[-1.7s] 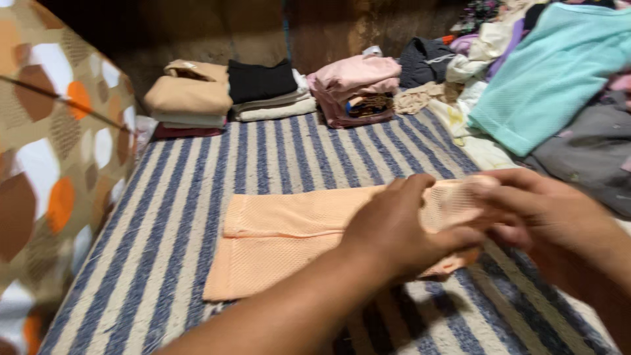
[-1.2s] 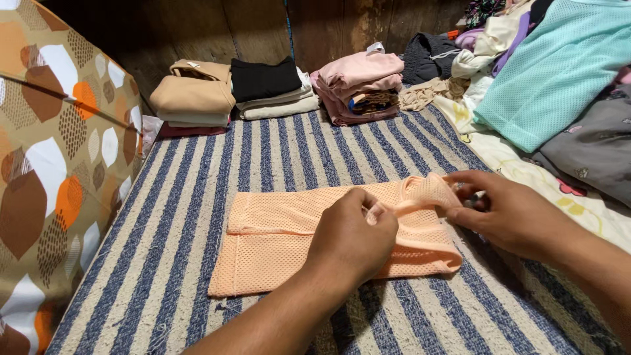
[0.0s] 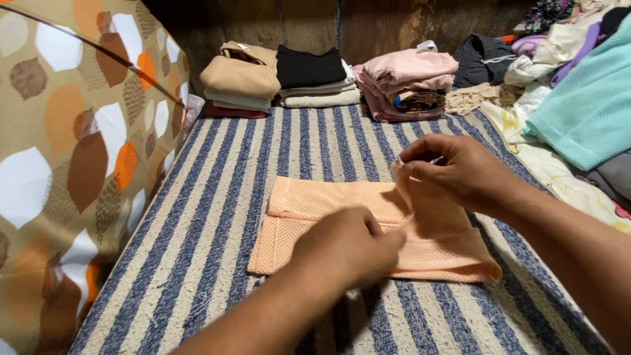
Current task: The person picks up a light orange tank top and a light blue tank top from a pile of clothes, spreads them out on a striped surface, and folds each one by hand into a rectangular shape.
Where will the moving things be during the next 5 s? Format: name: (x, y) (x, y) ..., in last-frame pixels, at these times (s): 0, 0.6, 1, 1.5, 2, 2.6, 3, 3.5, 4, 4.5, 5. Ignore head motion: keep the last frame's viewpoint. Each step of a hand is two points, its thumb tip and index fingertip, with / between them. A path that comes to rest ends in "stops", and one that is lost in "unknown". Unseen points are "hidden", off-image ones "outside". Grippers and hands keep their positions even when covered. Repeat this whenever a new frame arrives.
light orange mesh tank top: (375, 222) (362, 227) (367, 223) (367, 222) (367, 218) (364, 223) (366, 229) (349, 228) (349, 227) (414, 236) (421, 223)
left hand: (397, 236)/(373, 239) (394, 182)/(379, 173) (389, 171)/(388, 173) (378, 171)/(364, 170) (364, 172)/(354, 165) (366, 171)/(344, 152) (414, 246)/(377, 196) (290, 204)/(251, 180) (300, 215)/(282, 205) (423, 178)/(423, 181) (429, 241)/(411, 203)
right hand: (403, 170)/(401, 165) (387, 243)/(388, 235) (376, 252)/(379, 248) (374, 251)/(372, 249) (370, 249)/(365, 241) (394, 220)/(385, 216) (412, 223)/(420, 185) (366, 217)/(377, 178) (348, 234)/(359, 195) (442, 174)/(427, 189) (442, 197)/(454, 180)

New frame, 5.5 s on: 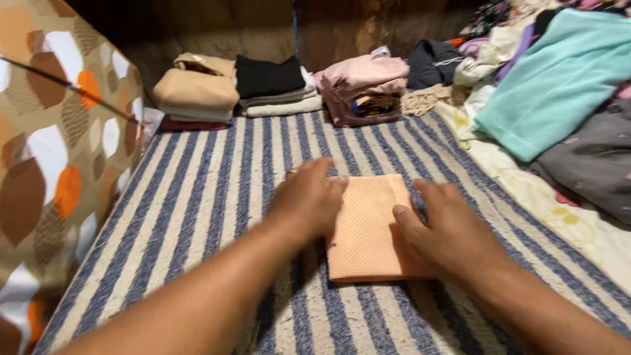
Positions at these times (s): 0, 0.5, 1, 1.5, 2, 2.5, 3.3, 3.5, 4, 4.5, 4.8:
light orange mesh tank top: (380, 227) (375, 227) (368, 232) (366, 231) (370, 232) (376, 230) (378, 174) (396, 200) (345, 235) (333, 217) (322, 197)
left hand: (344, 183)/(329, 166) (344, 190)/(331, 191) (342, 213)/(322, 214) (330, 248)/(317, 258) (263, 243)/(259, 252) (348, 189)/(328, 198) (322, 128)/(322, 124) (326, 198)/(333, 203) (312, 193)/(325, 203) (306, 205)/(297, 202) (297, 179)/(288, 166)
right hand: (396, 214)/(412, 197) (402, 220)/(416, 222) (368, 211)/(380, 177) (342, 233)/(350, 191) (345, 231)/(353, 192) (391, 206)/(406, 185) (421, 174)/(405, 157) (426, 146)/(412, 150) (403, 184)/(369, 203) (397, 210)/(365, 215) (370, 200)/(349, 202)

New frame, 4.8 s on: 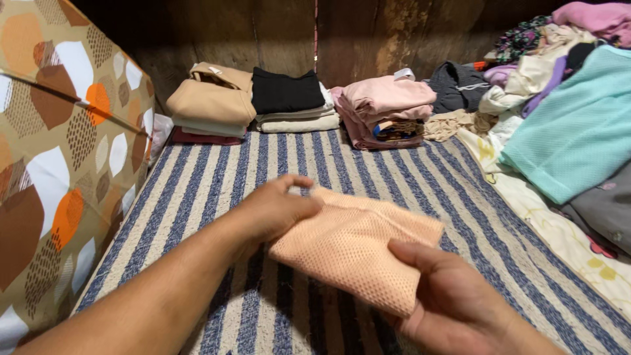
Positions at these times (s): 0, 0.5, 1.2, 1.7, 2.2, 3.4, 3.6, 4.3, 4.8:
light orange mesh tank top: (355, 247) (339, 57) (288, 67) (271, 64) hidden (291, 86) stops
light blue mesh tank top: (574, 123) (574, 123) (574, 123) (574, 123) (574, 123) (574, 123) (574, 123) (574, 123) (564, 113)
left hand: (318, 207)/(306, 189) (280, 197)/(264, 174) (253, 191)/(240, 170) (251, 191)/(239, 169) (252, 192)/(239, 171) (254, 206)/(233, 183) (252, 226)/(233, 199) (307, 241)/(287, 210) (308, 243)/(287, 210)
right hand: (397, 241)/(370, 237) (351, 79)/(350, 87) (311, 99)/(322, 95) (293, 86)/(305, 81) (251, 72)/(262, 67) (371, 227)/(373, 193) (421, 243)/(427, 212) (537, 158)/(553, 159) (550, 134)/(542, 140)

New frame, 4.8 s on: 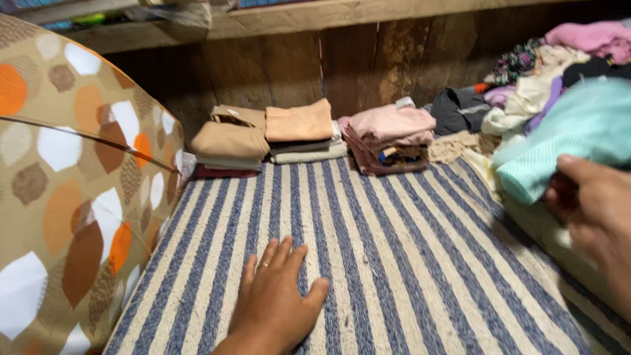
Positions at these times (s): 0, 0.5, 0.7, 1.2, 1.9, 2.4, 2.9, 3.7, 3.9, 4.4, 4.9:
light blue mesh tank top: (572, 133) (437, 223) (431, 210) (379, 94) (324, 216) (312, 224) (323, 239) (327, 128) (329, 256) (323, 269) (330, 275)
white garment: hidden (428, 278) (418, 279) (298, 268) (279, 297) (580, 153) (564, 201) stops
left hand: (322, 283)/(299, 247) (402, 260)/(391, 240) (407, 248)/(386, 204) (282, 62)/(286, 61) (281, 205)/(283, 193) (281, 240)/(266, 230) (341, 270)/(340, 283) (234, 167)/(258, 131) (329, 336)/(325, 297) (366, 222)/(379, 238) (345, 223)/(349, 253)
right hand: (560, 152)/(554, 158) (472, 189)/(438, 196) (481, 160)/(429, 165) (480, 64)/(460, 66) (322, 291)/(334, 262) (553, 164)/(536, 163) (332, 227)/(325, 239) (398, 130)/(386, 115) (401, 206)/(392, 189) (393, 222)/(379, 210) (370, 224)/(388, 183)

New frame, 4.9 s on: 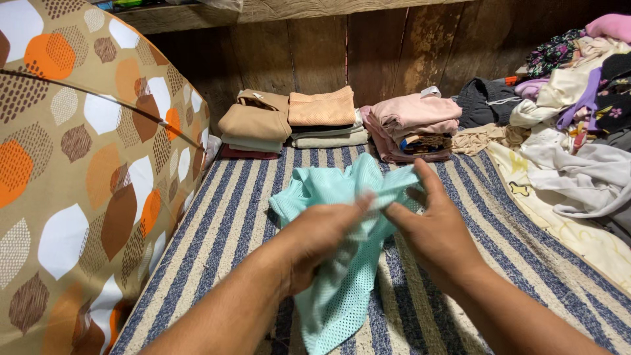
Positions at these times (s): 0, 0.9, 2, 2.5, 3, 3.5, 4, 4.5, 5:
light blue mesh tank top: (345, 242) (351, 246) (369, 221) (400, 243) (379, 213) (407, 222) (402, 62) (348, 218) (339, 275)
left hand: (362, 201)/(364, 232) (363, 199)/(355, 214) (341, 151)/(375, 168) (354, 265)/(357, 255) (337, 149)/(368, 160) (329, 238)/(334, 228) (265, 21)/(275, 33) (267, 259)/(270, 263) (275, 289)/(269, 270)
right hand: (386, 203)/(408, 166) (385, 233)/(380, 238) (387, 204)/(368, 198) (479, 133)/(446, 140) (410, 200)/(380, 203) (489, 130)/(476, 146) outside (468, 260)/(462, 254) (459, 275)/(449, 260)

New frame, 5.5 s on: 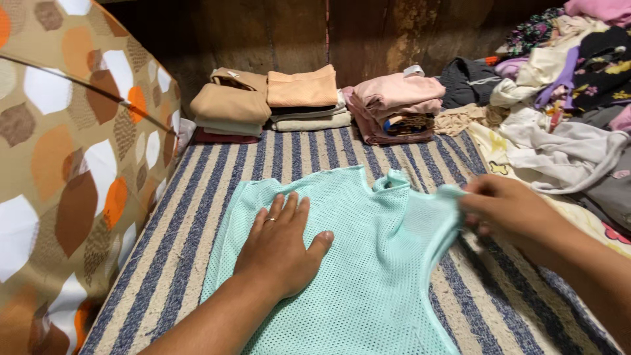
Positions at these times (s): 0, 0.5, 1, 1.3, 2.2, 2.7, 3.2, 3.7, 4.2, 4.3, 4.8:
light blue mesh tank top: (340, 261) (349, 263) (337, 259) (340, 255) (345, 265) (343, 264) (331, 274) (332, 271) (335, 266) (343, 271) (331, 267)
left hand: (328, 236)/(303, 199) (350, 265)/(326, 227) (431, 349)/(406, 339) (397, 317)/(391, 297) (319, 215)/(302, 189) (282, 190)/(274, 173) (248, 193)/(239, 189) (242, 191)/(233, 184) (243, 185)/(234, 180) (245, 184)/(235, 180) (212, 216)/(208, 218)
right hand: (463, 202)/(465, 207) (527, 257)/(526, 251) (534, 247)/(532, 243) (521, 232)/(519, 225) (498, 187)/(489, 192) (436, 213)/(436, 206) (342, 176)/(346, 162) (344, 179)/(354, 181) (313, 196)/(318, 178) (266, 238)/(267, 222) (192, 335)/(198, 334)

